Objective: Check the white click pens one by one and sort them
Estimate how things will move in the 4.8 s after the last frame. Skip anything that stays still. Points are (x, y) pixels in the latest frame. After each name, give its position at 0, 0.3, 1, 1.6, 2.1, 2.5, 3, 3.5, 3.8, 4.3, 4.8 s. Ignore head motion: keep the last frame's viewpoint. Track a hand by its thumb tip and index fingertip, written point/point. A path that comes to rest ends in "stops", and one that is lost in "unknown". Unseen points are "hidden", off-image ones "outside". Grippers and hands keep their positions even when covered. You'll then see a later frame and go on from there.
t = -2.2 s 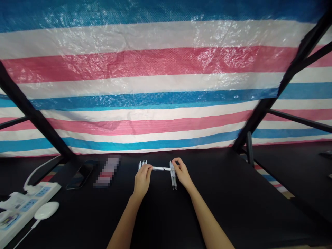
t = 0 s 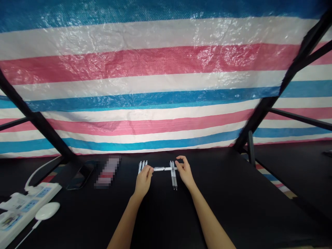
white click pen with grey grip: (164, 169) (165, 169) (158, 166) (160, 168) (164, 169) stops
left hand: (151, 168)/(153, 173) (153, 169)/(155, 170) (142, 163)/(142, 162) (145, 164)/(144, 163) (153, 167)/(153, 166) (153, 167)/(152, 165) (154, 169)/(153, 167) (154, 168)/(152, 165) (153, 167)/(152, 173) (155, 169)/(152, 163) (154, 168)/(154, 165)

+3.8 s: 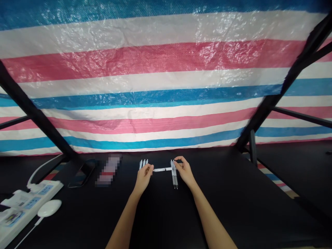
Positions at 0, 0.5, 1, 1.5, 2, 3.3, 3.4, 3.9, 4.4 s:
white click pen with grey grip: (164, 169) (165, 167) (164, 169) (164, 170) (165, 169) (165, 168) (162, 165) (160, 165) (156, 166)
left hand: (153, 165)/(153, 171) (156, 168)/(153, 162) (154, 167)/(154, 164) (153, 166)/(154, 163) (153, 166)/(154, 163) (153, 167)/(153, 160) (150, 165)/(150, 159) (148, 163)/(147, 159) (140, 160)/(143, 158)
right hand: (174, 161)/(175, 161) (175, 161)/(176, 161) (174, 162)/(175, 161) (173, 161)/(174, 162) (173, 162)/(174, 162) (174, 161)/(172, 162) (174, 162)/(173, 161) (174, 161)/(174, 166) (169, 164)/(170, 174)

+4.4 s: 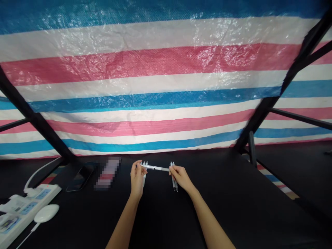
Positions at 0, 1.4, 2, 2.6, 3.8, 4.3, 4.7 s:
white click pen with grey grip: (156, 168) (150, 174) (151, 177) (154, 177) (152, 177) (151, 175) (138, 168)
left hand: (140, 162)/(142, 160) (150, 166)/(144, 156) (151, 167)/(146, 158) (154, 170)/(149, 156) (151, 168)/(147, 156) (151, 167)/(143, 156) (142, 166)/(138, 162)
right hand: (169, 166)/(170, 176) (183, 157)/(179, 166) stops

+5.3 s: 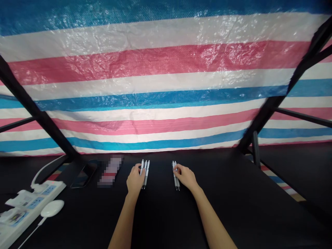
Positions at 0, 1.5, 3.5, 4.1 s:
white click pen with grey grip: (177, 176) (180, 170) (169, 168) (169, 169)
left hand: (143, 168)/(142, 166) (141, 169)/(140, 166) (156, 169)/(158, 169) (156, 169)/(157, 172)
right hand: (176, 171)/(174, 172) (180, 166)/(178, 160) (182, 161)/(183, 159) unknown

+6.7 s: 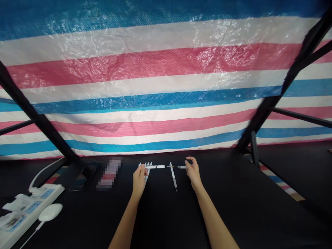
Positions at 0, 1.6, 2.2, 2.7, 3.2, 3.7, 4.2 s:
white click pen with grey grip: (160, 167) (164, 170) (166, 171) stops
left hand: (143, 164)/(146, 174) (148, 165)/(149, 175) (151, 166)/(152, 175) (153, 167)/(154, 176) (157, 170)/(159, 170) (158, 171)/(159, 169) (156, 168)/(155, 171)

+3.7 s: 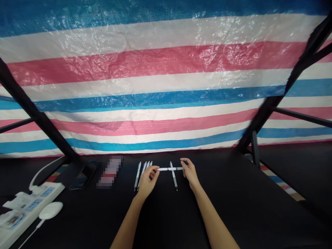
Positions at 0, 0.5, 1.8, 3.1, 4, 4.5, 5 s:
white click pen with grey grip: (170, 169) (168, 170) (167, 172) (166, 170) (155, 178) (154, 179) (156, 181)
left hand: (158, 171)/(160, 169) (157, 167)/(156, 170) (161, 171)/(162, 173) (159, 171)/(155, 173) (154, 166)/(149, 157) (155, 167)/(149, 156) (157, 169)/(154, 159)
right hand: (180, 160)/(180, 160) (179, 160)/(179, 159) (178, 163)/(176, 160) (174, 164)/(182, 175) (165, 171)/(165, 183) (185, 158)/(185, 163) (186, 157)/(187, 163)

